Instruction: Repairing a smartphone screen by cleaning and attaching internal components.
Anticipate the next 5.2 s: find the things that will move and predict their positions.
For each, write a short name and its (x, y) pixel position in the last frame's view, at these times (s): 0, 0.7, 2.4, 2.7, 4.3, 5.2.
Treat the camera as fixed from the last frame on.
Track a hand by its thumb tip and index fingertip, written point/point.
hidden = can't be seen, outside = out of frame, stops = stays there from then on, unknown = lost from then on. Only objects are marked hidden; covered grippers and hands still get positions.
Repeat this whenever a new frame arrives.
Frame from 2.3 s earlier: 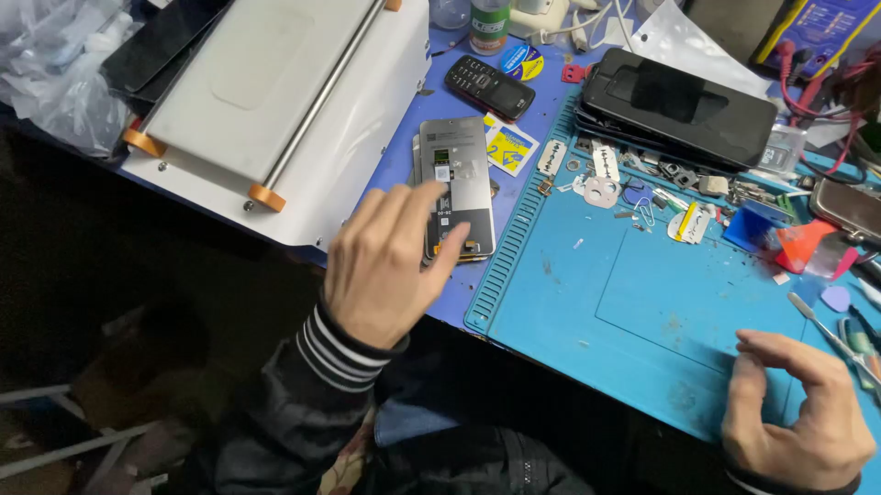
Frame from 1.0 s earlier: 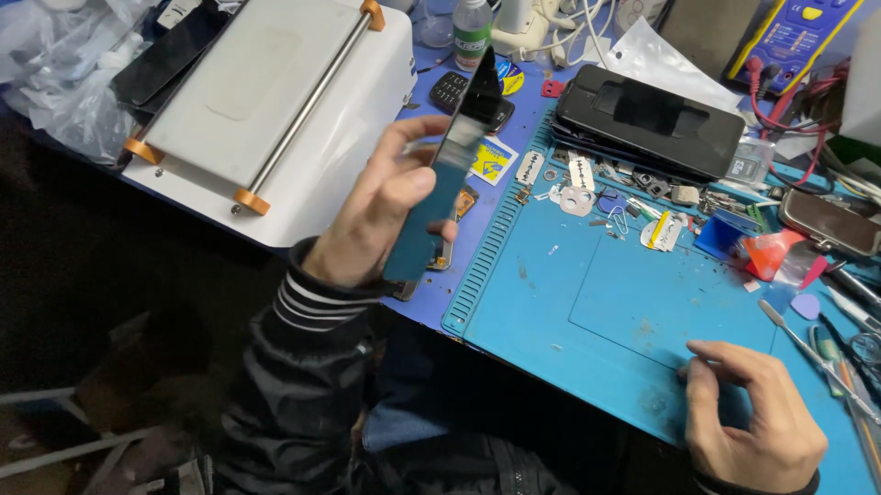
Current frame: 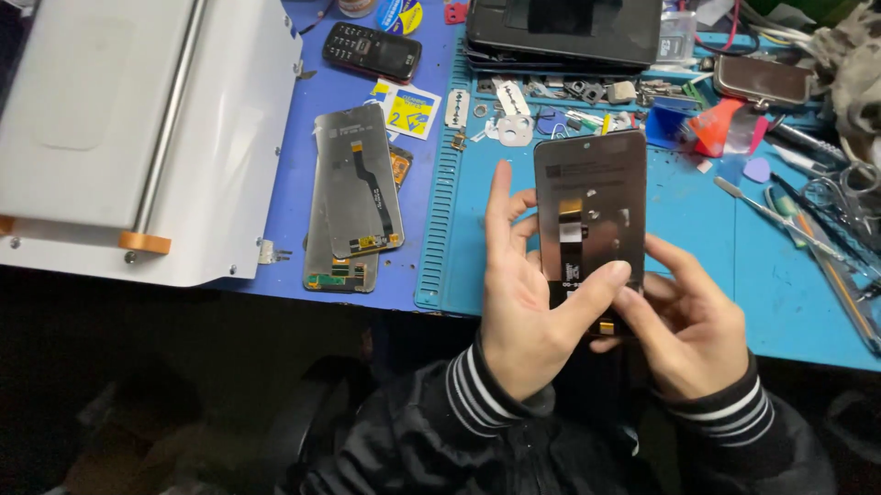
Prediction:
phone display panel with punch-hole and flex cable: (592, 227) (605, 264) (622, 297) (620, 294) (619, 287) (628, 279)
left hand: (619, 273)/(507, 166) (574, 251)/(563, 203) (591, 284)/(588, 228) (592, 284)/(589, 227) (584, 275)/(577, 218) (592, 276)/(577, 217)
right hand: (621, 295)/(635, 237) (638, 304)/(639, 255) (777, 366)/(763, 337) (617, 276)/(644, 230) (861, 462)/(861, 393) (747, 233)/(703, 239)

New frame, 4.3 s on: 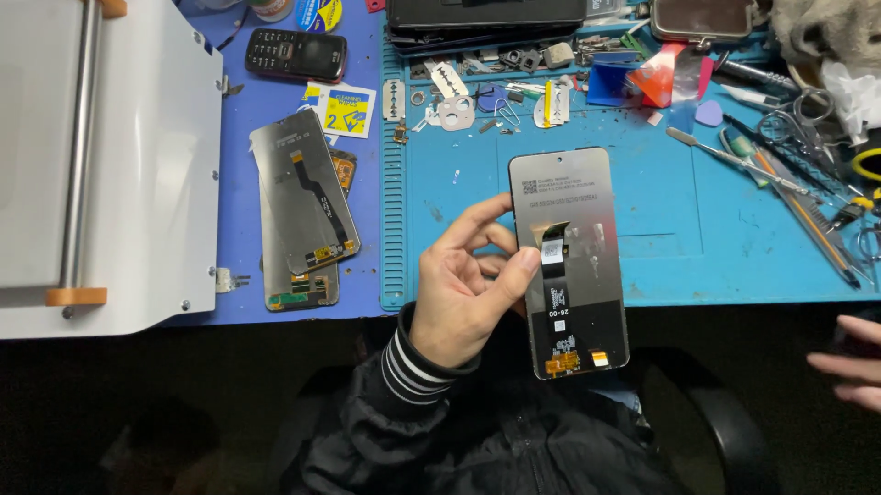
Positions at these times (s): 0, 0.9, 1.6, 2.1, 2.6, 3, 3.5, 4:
phone display panel with punch-hole and flex cable: (569, 261) (575, 252) (581, 253) (579, 252) (579, 254) (581, 255) (540, 201) (606, 249)
left hand: (531, 255)/(518, 198) (541, 254)/(518, 196) (545, 259)/(524, 195) (545, 259)/(527, 195) (547, 260)/(529, 195) (546, 263)/(528, 198) (514, 226)/(466, 184) (535, 255)/(513, 181)
right hand: (849, 384)/(840, 318) (684, 184)/(646, 197) (601, 227)/(592, 163) (588, 224)/(592, 154) (590, 225)/(591, 152) (585, 233)/(586, 154) (626, 250)/(612, 185) (693, 232)/(673, 204)

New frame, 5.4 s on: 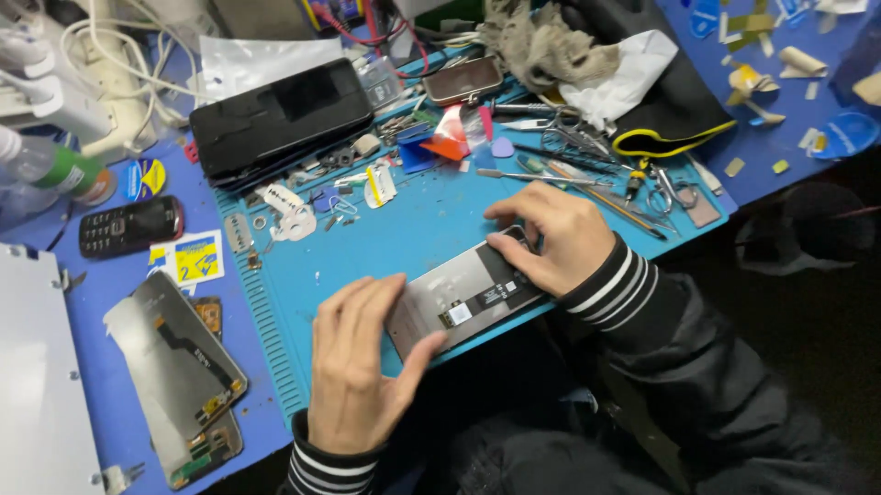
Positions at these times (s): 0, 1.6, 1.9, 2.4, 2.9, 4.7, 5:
roll of masking tape: hidden outside (458, 326) (386, 355) (463, 309) hidden hidden
small piece of masking tape: hidden hidden hidden hidden (403, 377) (337, 355) (341, 306)
left hand: (440, 333)/(398, 279) (383, 325)/(389, 309) (394, 386)/(359, 323) (369, 415)/(343, 411) (357, 432)/(359, 425) (321, 337)/(307, 331) (332, 323)/(290, 295)
right hand: (488, 236)/(487, 217) (852, 318)/(831, 309) (497, 387)/(488, 370) (448, 393)/(426, 385) (428, 357)/(416, 292) unknown

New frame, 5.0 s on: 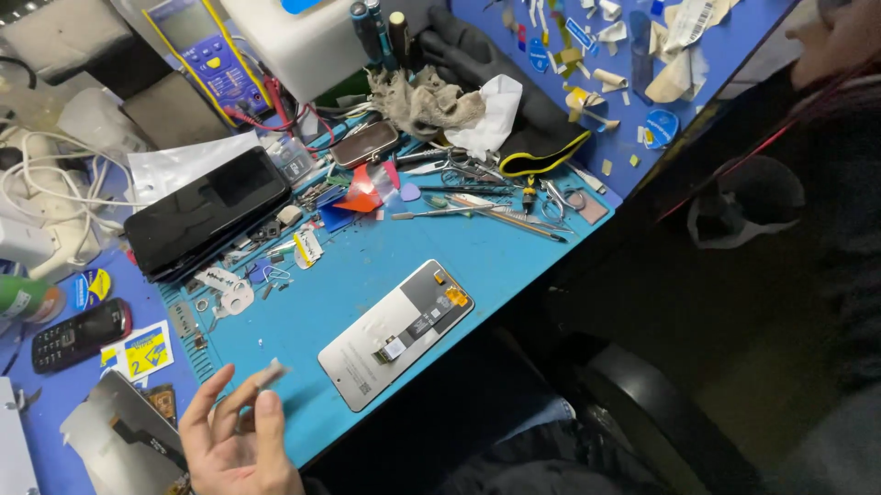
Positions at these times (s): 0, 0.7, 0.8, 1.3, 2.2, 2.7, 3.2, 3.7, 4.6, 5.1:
small piece of masking tape: (275, 370) (343, 361) (391, 372) (424, 313) (465, 241) (382, 336) (363, 328) (383, 333) (372, 334) (380, 323)
left hand: (267, 388)/(224, 371) (342, 390)/(300, 357) (375, 417)/(333, 362) (383, 473)/(324, 397) (422, 364)/(403, 328) (421, 371)/(432, 354) (348, 395)/(348, 378) (352, 388)/(336, 371) (380, 385)/(343, 357) (398, 382)/(350, 354)

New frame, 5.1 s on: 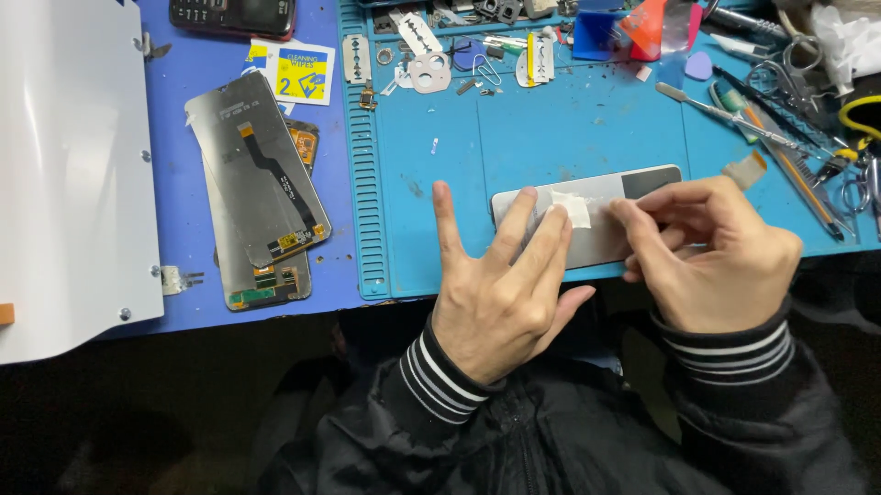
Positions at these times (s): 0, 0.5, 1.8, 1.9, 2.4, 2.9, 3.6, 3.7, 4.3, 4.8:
phone display panel with punch-hole and flex cable: (589, 220) (589, 220) (589, 220) (589, 220) (589, 220) (589, 220) (612, 219) (613, 220) (605, 249) (570, 265)
orange ballpoint pen: (791, 172) (791, 172) (791, 172) (791, 172) (808, 133) outside (681, 93) (658, 144) (662, 213) (733, 134)
left hand: (594, 285)/(567, 222) (651, 311)/(577, 204) (640, 311)/(631, 210) (634, 296)/(609, 191) (631, 315)/(625, 205) (653, 308)/(647, 260) (625, 257)/(637, 265) (622, 257)/(632, 264) (562, 234)/(577, 235) (528, 283)/(552, 243)
right hand: (612, 207)/(642, 212) (624, 218)/(650, 223) (760, 181)/(769, 197) (828, 143)/(840, 154) (840, 179)/(846, 165) outside/(863, 205) (684, 137)/(687, 140) (670, 160)/(655, 153) (670, 245)/(642, 216) (675, 169)/(687, 161)

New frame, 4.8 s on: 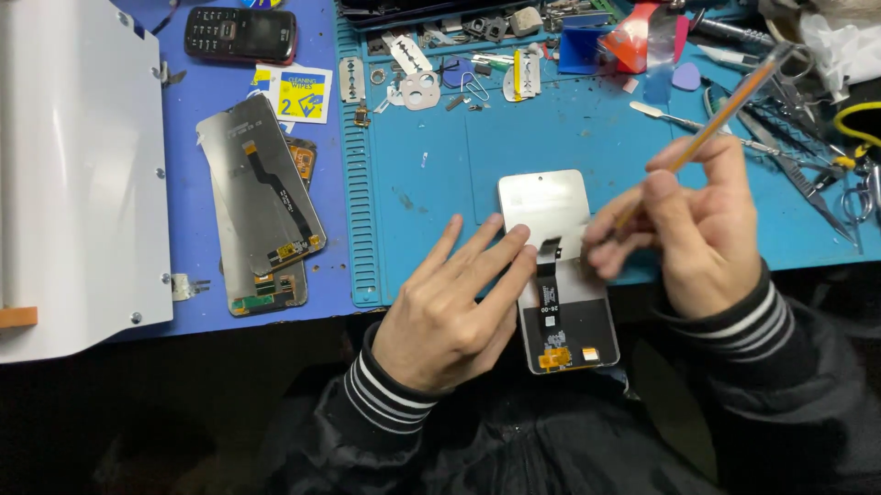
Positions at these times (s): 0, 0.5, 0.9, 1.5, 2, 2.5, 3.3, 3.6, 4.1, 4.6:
phone display panel with punch-hole and flex cable: (557, 271) (537, 266) (535, 265) (534, 267) (533, 269) (535, 269) (537, 270) (540, 272) (542, 275) (552, 268)
orange ballpoint pen: (695, 144) (662, 187) (640, 202) (640, 205) (640, 203) (646, 199) (698, 180) (736, 166) (775, 151) (819, 155)
left hand: (508, 291)/(529, 252) (540, 296)/(545, 285) (525, 291)/(542, 284) (523, 291)/(539, 284) (523, 292)/(537, 287) (528, 294)/(539, 289) (525, 291)/(541, 288) (533, 297)/(545, 290) (534, 308)/(541, 296) (525, 343)/(556, 298)
right hand: (648, 177)/(661, 168) (568, 221)/(604, 202) (554, 237)/(578, 228) (557, 239)/(580, 231) (558, 236)/(584, 229) (563, 231)/(588, 226) (660, 201)/(649, 204) unknown

